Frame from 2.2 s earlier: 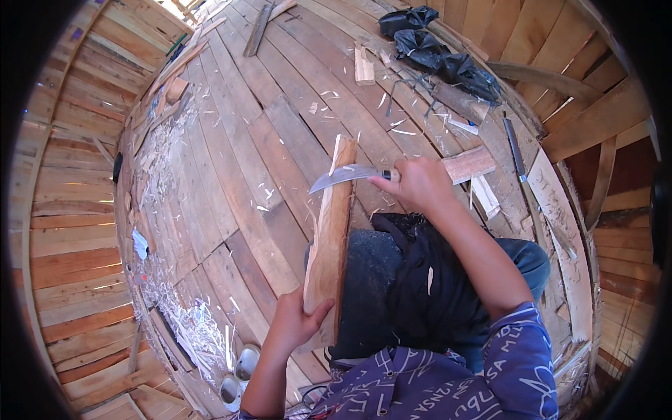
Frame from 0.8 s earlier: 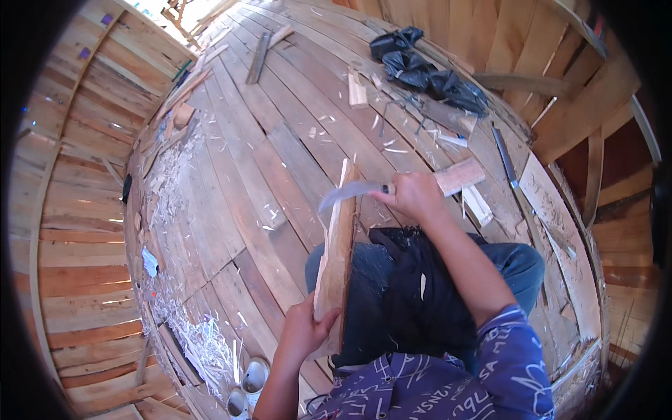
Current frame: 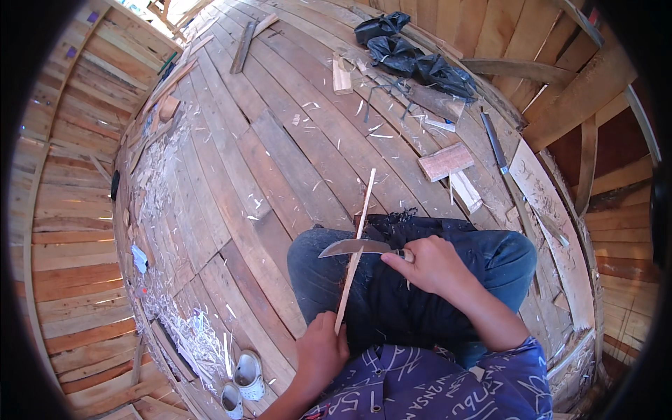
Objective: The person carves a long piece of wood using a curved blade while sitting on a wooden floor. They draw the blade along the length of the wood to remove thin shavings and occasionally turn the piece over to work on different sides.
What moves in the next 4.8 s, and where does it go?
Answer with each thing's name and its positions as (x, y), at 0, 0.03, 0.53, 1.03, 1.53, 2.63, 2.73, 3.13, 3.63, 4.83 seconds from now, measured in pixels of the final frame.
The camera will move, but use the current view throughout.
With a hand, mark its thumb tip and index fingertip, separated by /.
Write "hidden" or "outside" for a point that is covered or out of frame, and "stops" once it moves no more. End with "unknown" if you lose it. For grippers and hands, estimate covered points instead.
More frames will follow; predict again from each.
long wooden board with bark edge: (355, 254) (355, 255) (367, 255) (364, 254) (368, 250) (377, 253) (378, 253) (376, 254) (385, 257) (352, 253)
curved knife: (370, 246) (371, 245) (486, 126) (386, 227) hidden (433, 179) (417, 225) (415, 192) (419, 241) (379, 190)
left hand: (344, 328)/(336, 324) (344, 329)/(337, 325) (353, 336)/(346, 327) (355, 336)/(348, 328) (357, 335)/(351, 325) (364, 335)/(358, 327) (366, 335)/(360, 327) (368, 332)/(362, 325) (365, 337)/(359, 329) (345, 334)/(336, 323)
right hand: (384, 259)/(415, 265) (386, 257)/(418, 261) (483, 144)/(498, 168) (397, 240)/(429, 238) (452, 165)/(472, 182) (445, 191)/(466, 206) (427, 233)/(453, 237) (427, 196)/(456, 203) (431, 244)/(456, 250) (386, 199)/(418, 196)

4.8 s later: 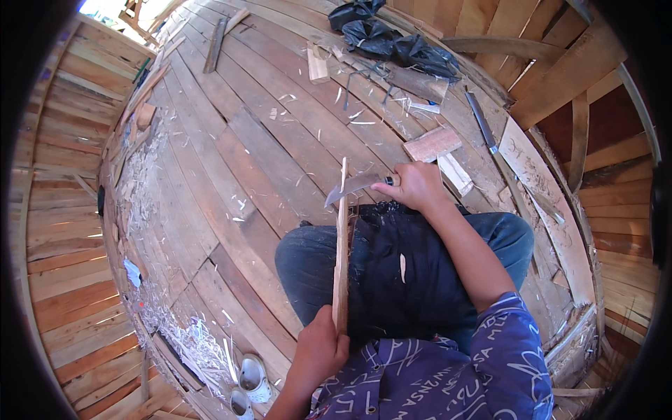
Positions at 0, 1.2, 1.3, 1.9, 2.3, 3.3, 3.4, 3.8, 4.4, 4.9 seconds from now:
long wooden board with bark edge: (342, 250) (334, 174) (341, 169) (341, 203) (308, 224) (306, 217) (319, 197) (340, 229) (356, 235) (349, 257)
curved knife: (365, 181) (460, 159) (452, 161) (486, 145) (439, 128) (446, 140) (454, 138) (463, 132) (450, 126) (447, 138)
left hand: (343, 334)/(332, 323) (378, 239)/(364, 210) (383, 219)/(370, 195) (396, 223)/(388, 207) (311, 335)/(293, 325) (264, 260)/(259, 263) (269, 252)/(262, 254) (270, 294)/(262, 274) (298, 287)/(296, 281) (304, 306)/(299, 303)
right hand: (374, 190)/(407, 183) (467, 183)/(470, 202) (457, 184)/(461, 202) (437, 188)/(455, 188) (408, 176)/(421, 173) (418, 189)/(433, 181) (423, 184)/(438, 178) (438, 177)/(445, 170) (437, 174)/(441, 171) (447, 159)/(439, 184)

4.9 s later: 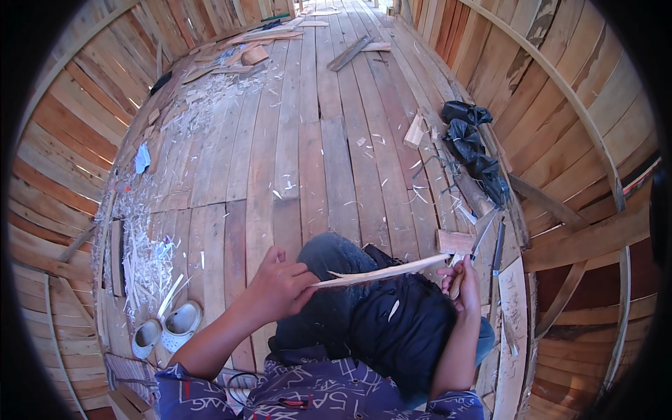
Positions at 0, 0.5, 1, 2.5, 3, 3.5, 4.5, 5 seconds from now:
long wooden board with bark edge: (376, 274) (365, 265) (371, 270) (375, 272) (375, 272) (386, 264) (395, 270) (382, 274)
curved knife: (477, 241) (377, 273) (373, 305) (382, 310) (372, 297) (367, 296) (371, 297) (374, 296)
left hand: (313, 289)/(313, 284) (321, 310)/(309, 301) (333, 312)/(323, 311) (338, 314)/(324, 311) (336, 314)/(321, 315) (336, 316)/(321, 319) (340, 329)/(325, 331) (336, 328)/(325, 330)
right hand: (468, 255)/(452, 269) (381, 301)/(385, 305) (376, 329)/(383, 332) (387, 340)/(392, 335) (386, 325)/(374, 324) (373, 328)/(374, 321) (374, 327)/(384, 320) (388, 323)/(377, 334)

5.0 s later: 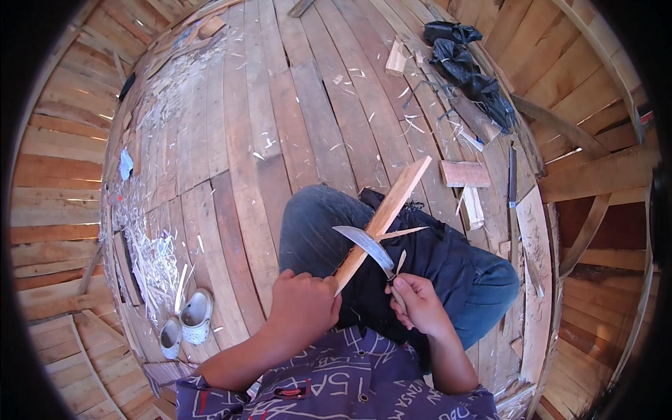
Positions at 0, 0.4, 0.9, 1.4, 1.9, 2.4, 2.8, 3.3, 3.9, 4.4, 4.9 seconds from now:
long wooden board with bark edge: (379, 224) (391, 203) (367, 218) (367, 226) (375, 232) (369, 227) (375, 228) (378, 228) (359, 232) (352, 230) (358, 228)
curved knife: (375, 250) (372, 249) (400, 232) (396, 227) (372, 260) (430, 229) (380, 260) (455, 213) (409, 227) (360, 233) (364, 234)
left hand: (335, 294)/(323, 299) (335, 295)/(324, 296) (330, 292)/(314, 300) (331, 302)/(317, 310) (329, 305)/(320, 307) (329, 311)/(317, 313) (336, 307)/(327, 307) (345, 304)/(332, 308) (294, 279)/(283, 283) (307, 279)/(288, 276) (313, 283)/(297, 283)
right hand: (394, 280)/(384, 294) (382, 282)/(391, 275) (404, 274)/(410, 272) (403, 254)/(414, 251) (386, 294)/(392, 294) (430, 267)/(435, 269) (393, 293)/(404, 295) (452, 252)/(457, 260) (410, 267)/(414, 265) (373, 264)/(379, 267) (378, 258)/(395, 261)

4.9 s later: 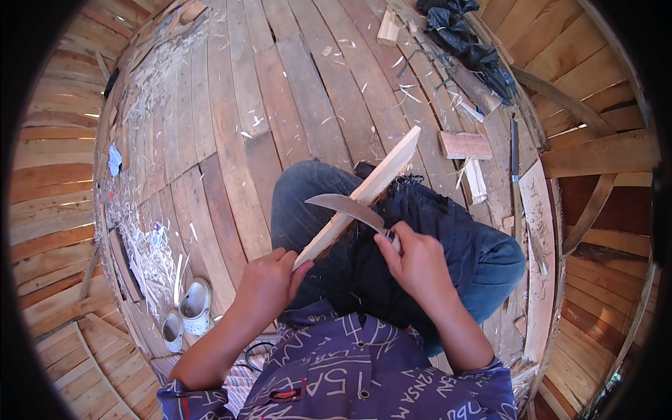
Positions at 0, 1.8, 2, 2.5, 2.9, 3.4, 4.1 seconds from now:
long wooden board with bark edge: (354, 206) (378, 196) (378, 194) (379, 190) (378, 190) (380, 189) (385, 184)
curved knife: (360, 212) (394, 171) (391, 169) (369, 186) (438, 118) (370, 189) (511, 167)
left hand: (309, 268)/(291, 269) (343, 249)/(327, 250) (342, 248)/(327, 248) (343, 247)/(320, 252) (340, 249)/(322, 254) (340, 249)/(322, 254) (343, 245)/(331, 248)
right hand: (377, 238)/(396, 240) (409, 192)/(436, 198) (407, 192)/(428, 203) (387, 207)/(404, 215) (467, 156)/(480, 171) (393, 208)/(417, 216) (517, 174)/(515, 196)

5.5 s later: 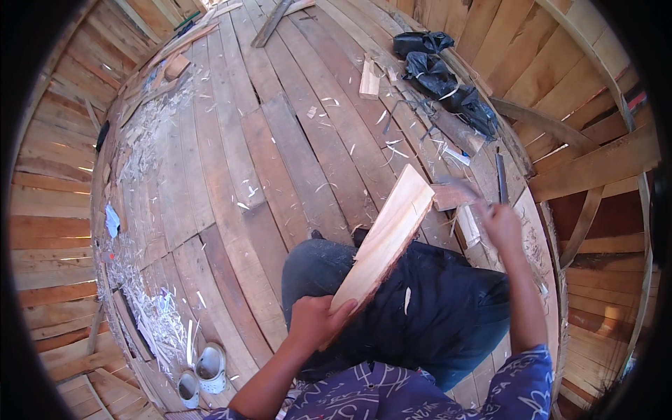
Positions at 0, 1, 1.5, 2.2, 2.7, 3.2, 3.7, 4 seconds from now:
long wooden board with bark edge: (383, 245) (381, 242) (371, 249) (375, 248) (382, 243) (368, 244) stops
curved knife: (469, 194) (502, 185) (387, 214) (392, 220) (467, 190) (388, 222) (421, 184) (385, 220)
right hand: (476, 203)/(491, 219) (498, 202)/(501, 223) (412, 210)/(435, 218) (405, 232)/(430, 238) (475, 202)/(486, 221) (398, 231)/(424, 233) (432, 198)/(448, 214) (396, 230)/(418, 235)

